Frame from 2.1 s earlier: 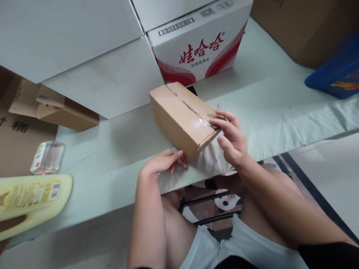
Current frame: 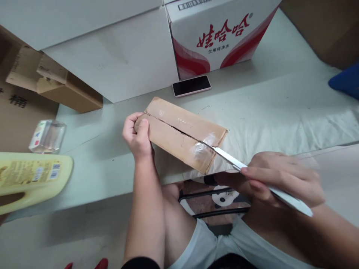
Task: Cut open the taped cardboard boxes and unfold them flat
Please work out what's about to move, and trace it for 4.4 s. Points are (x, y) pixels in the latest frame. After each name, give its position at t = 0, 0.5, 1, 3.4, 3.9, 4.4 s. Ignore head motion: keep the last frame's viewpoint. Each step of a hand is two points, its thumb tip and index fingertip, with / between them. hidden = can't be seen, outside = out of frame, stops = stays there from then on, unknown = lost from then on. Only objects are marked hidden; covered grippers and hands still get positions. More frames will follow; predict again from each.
small brown taped cardboard box: (183, 134) (182, 134) (182, 135) (190, 118) (195, 130) (177, 122)
white utility knife: (258, 178) (262, 167) (304, 136) hidden hidden hidden
left hand: (145, 119)/(142, 118) (146, 120)/(143, 118) (145, 118)/(140, 118) (139, 117)/(155, 118) unknown
right hand: (244, 177)/(238, 178) (252, 164)/(239, 168) (312, 133)/(286, 138) (224, 140)/(226, 128) (240, 132)/(239, 129) (235, 129)/(243, 113)

